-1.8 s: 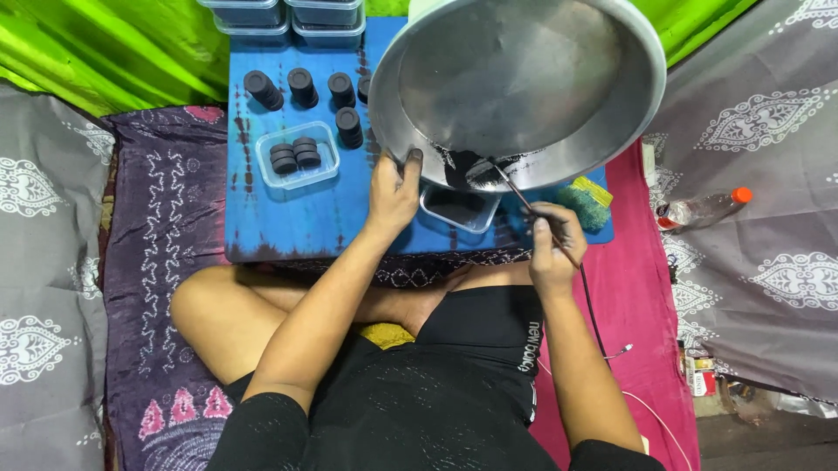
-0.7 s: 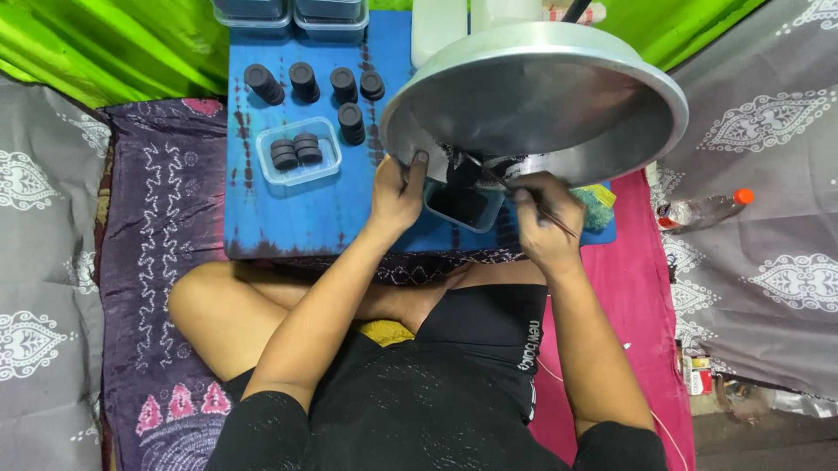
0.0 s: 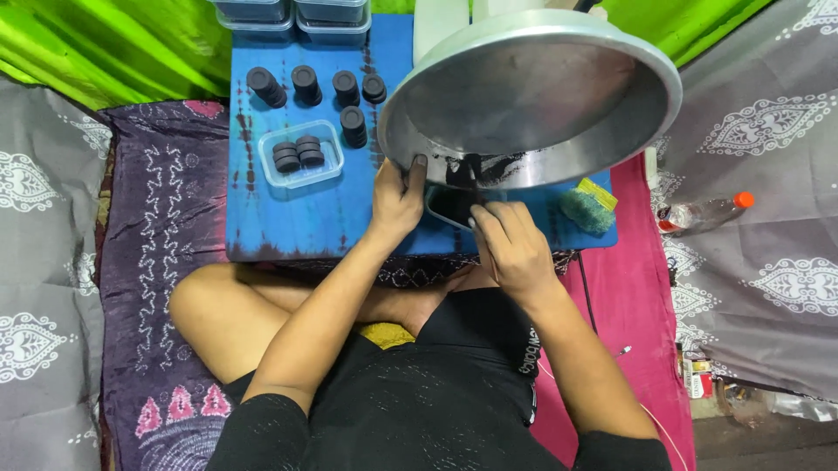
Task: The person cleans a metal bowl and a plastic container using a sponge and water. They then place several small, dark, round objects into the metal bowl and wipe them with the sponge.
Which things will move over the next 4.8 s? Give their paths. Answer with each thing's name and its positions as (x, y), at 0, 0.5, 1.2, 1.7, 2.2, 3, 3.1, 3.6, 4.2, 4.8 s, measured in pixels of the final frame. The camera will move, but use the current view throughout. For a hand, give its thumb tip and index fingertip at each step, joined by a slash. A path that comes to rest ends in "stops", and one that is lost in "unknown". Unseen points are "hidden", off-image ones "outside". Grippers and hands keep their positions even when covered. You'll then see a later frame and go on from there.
large round metal bowl: (529, 99) (528, 93) (526, 110) (535, 122) (531, 125) (535, 129) (533, 127) (533, 126) (532, 125) (531, 116)
thin paintbrush: (479, 201) (458, 230) (509, 226) (529, 227) (529, 218) (530, 214) (532, 221) (533, 226) (536, 242) (566, 236)
right hand: (476, 219)/(473, 207) (446, 227)/(444, 215) (507, 223)/(500, 217) (519, 217)/(511, 214) (515, 209)/(509, 212) (523, 200)/(512, 195) (522, 210)/(510, 207) (526, 216)/(513, 216) (526, 225)/(513, 226) (556, 217)/(543, 215)

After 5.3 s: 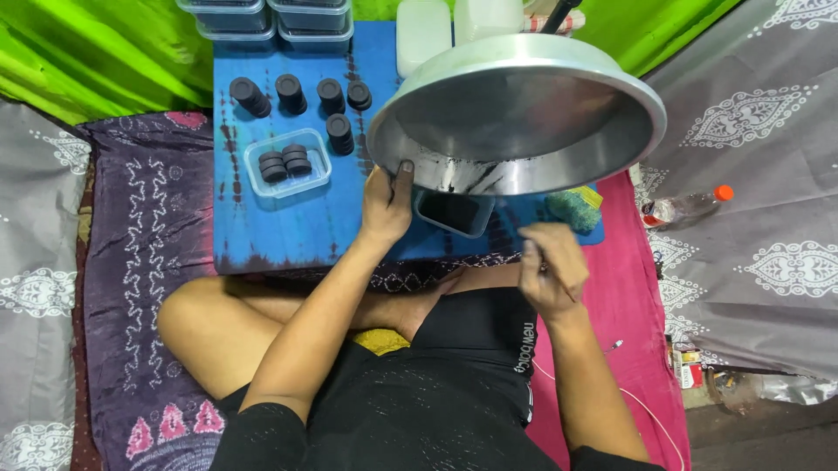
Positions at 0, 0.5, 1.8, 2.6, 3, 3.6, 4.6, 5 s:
large round metal bowl: (516, 115) (519, 116) (517, 106) (517, 106) (524, 106) (521, 105) (519, 98) (501, 78)
thin paintbrush: (543, 259) (524, 242) (540, 221) (538, 226) (537, 212) (523, 225) (523, 216) (584, 222)
left hand: (400, 171)/(409, 173) (400, 172)/(407, 162) (399, 174)/(403, 158) (400, 172)/(402, 157) (405, 172)/(409, 178) (405, 169)/(410, 166) (402, 166)/(410, 170) (401, 157)/(400, 165)
right hand: (528, 238)/(517, 235) (515, 232)/(503, 229) (547, 217)/(531, 215) (533, 218)/(517, 216) (540, 209)/(529, 207) (523, 219)/(510, 218) (529, 213)/(515, 207) (609, 225)/(588, 225)

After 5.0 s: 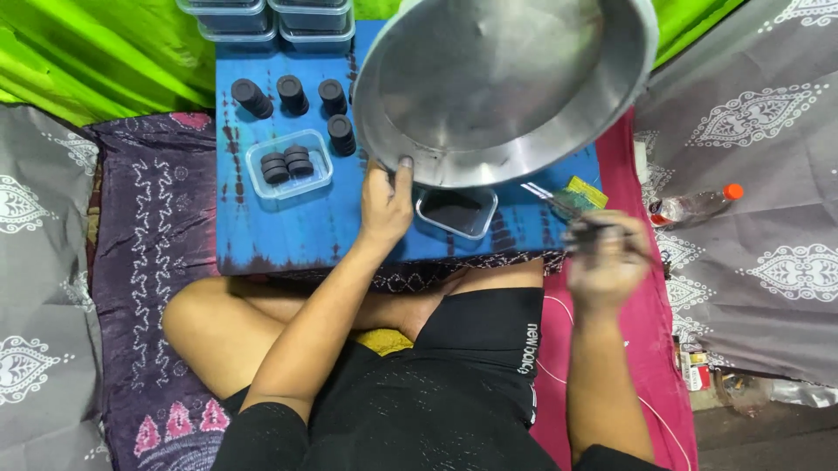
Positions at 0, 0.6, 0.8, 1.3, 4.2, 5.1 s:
large round metal bowl: (505, 76) (478, 67) (483, 65) (480, 69) (393, 103) (451, 80)
thin paintbrush: (589, 222) (719, 219) (747, 183) (740, 139) (666, 150) (523, 193)
left hand: (404, 157)/(403, 165) (404, 161)/(398, 147) (410, 160)/(404, 145) (405, 161)/(399, 144) (354, 185)/(341, 172) (386, 168)/(377, 142)
right hand: (615, 226)/(594, 225) (737, 216)/(720, 206) (748, 179)/(735, 175) (725, 139)/(709, 150) (664, 139)/(666, 132) (582, 215)/(600, 191)

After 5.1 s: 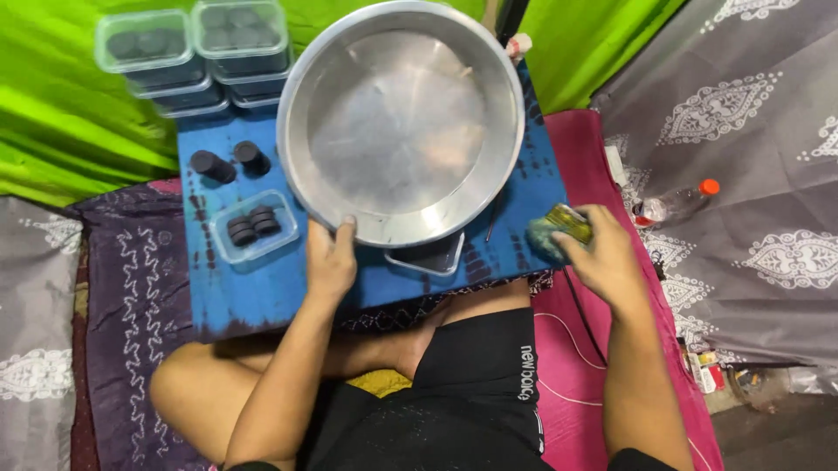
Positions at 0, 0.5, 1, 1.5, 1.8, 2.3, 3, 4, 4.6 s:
large round metal bowl: (401, 124) (440, 132) (436, 123) (443, 124) (443, 153) (427, 134) (440, 128) (440, 129) (466, 120)
yellow and green sponge: (559, 232) (440, 46) (366, 207) (345, 162) (388, 90) (490, 126) (383, 209) (497, 85) (454, 194)
left hand: (347, 218)/(335, 193) (344, 204)/(353, 174) (311, 195)/(321, 154) (332, 192)/(336, 158) (337, 201)/(341, 166) (322, 191)/(311, 153) (318, 183)/(325, 139) (335, 164)/(331, 121) (341, 163)/(341, 120)
right hand: (553, 240)/(569, 213) (449, 84)/(461, 34) (396, 208)/(364, 206) (371, 168)/(357, 147) (403, 85)/(376, 90) (511, 140)/(515, 129) (397, 212)/(383, 210) (510, 86)/(502, 101) (491, 195)/(470, 183)

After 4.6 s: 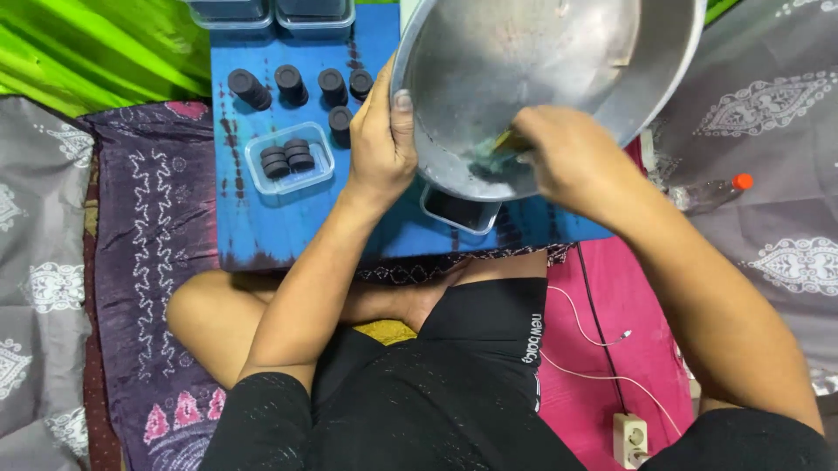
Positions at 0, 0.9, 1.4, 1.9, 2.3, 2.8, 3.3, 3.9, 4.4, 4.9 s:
large round metal bowl: (542, 63) (531, 65) (504, 46) (513, 57) (503, 62) (489, 63) (519, 66) (550, 70) (564, 100) (567, 83)
yellow and green sponge: (501, 148) (480, 26) (458, 121) (464, 146) (470, 188) (545, 155) (525, 127) (479, 141) (469, 179) (459, 197)
left hand: (403, 95)/(404, 49) (391, 107)/(393, 63) (374, 100)/(362, 46) (379, 105)/(366, 63) (379, 119)/(363, 83) (363, 124)/(350, 88) (386, 134)/(377, 89) (394, 133)/(397, 84) (409, 144)/(415, 92) (402, 136)/(400, 86)
right hand: (541, 152)/(522, 137) (473, 23)/outside (457, 135)/(459, 67) (470, 161)/(478, 105) (467, 201)/(483, 179) (533, 175)/(553, 160) (552, 139)/(540, 124) (505, 157)/(495, 137) (513, 182)/(483, 162) (497, 196)/(471, 183)

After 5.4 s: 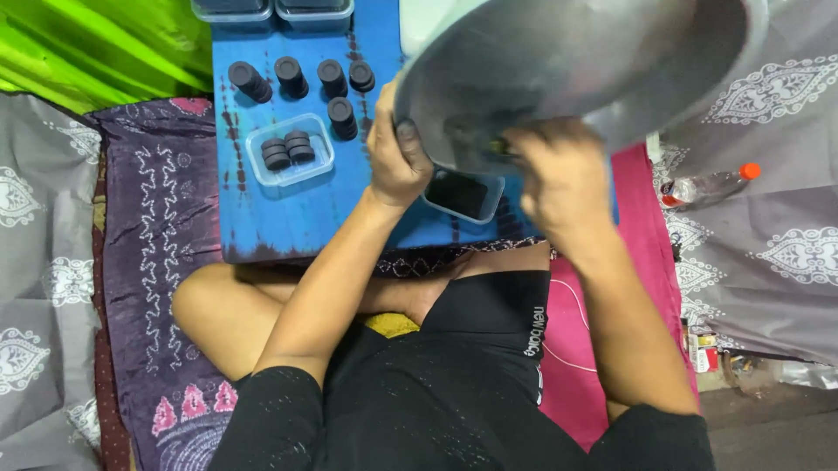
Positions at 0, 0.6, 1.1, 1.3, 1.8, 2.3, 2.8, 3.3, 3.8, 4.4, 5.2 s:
large round metal bowl: (576, 63) (574, 63) (563, 51) (569, 50) (549, 38) (499, 39) (495, 32) (479, 30) (474, 39) (487, 154) (457, 158)
yellow and green sponge: (492, 145) (475, 132) (524, 136) (456, 131) (513, 139) (621, 172) (636, 159) (592, 173) (605, 175) stops
small clear container of black powder: (463, 194) (463, 194) (463, 194) (463, 194) (463, 194) (463, 194) (463, 194) (463, 194) (458, 189) (582, 288) (486, 111)
left hand: (404, 122)/(401, 73) (418, 115)/(420, 65) (404, 114)/(402, 65) (401, 118)/(398, 72) (386, 96)/(382, 52) (383, 57)/(379, 26) (388, 50)/(387, 26) (358, 48)/(366, 21) (362, 67)/(359, 40) (401, 173)/(393, 151) (344, 219)/(355, 202)
right hand: (542, 177)/(514, 135) (498, 148)/(489, 116) (537, 157)/(524, 132) (501, 144)/(471, 121) (532, 151)/(517, 134) (628, 184)/(631, 153) (637, 170)/(648, 162) (598, 165)/(610, 126) (460, 221)/(478, 163) (579, 330)/(591, 248) (501, 147)/(513, 60)

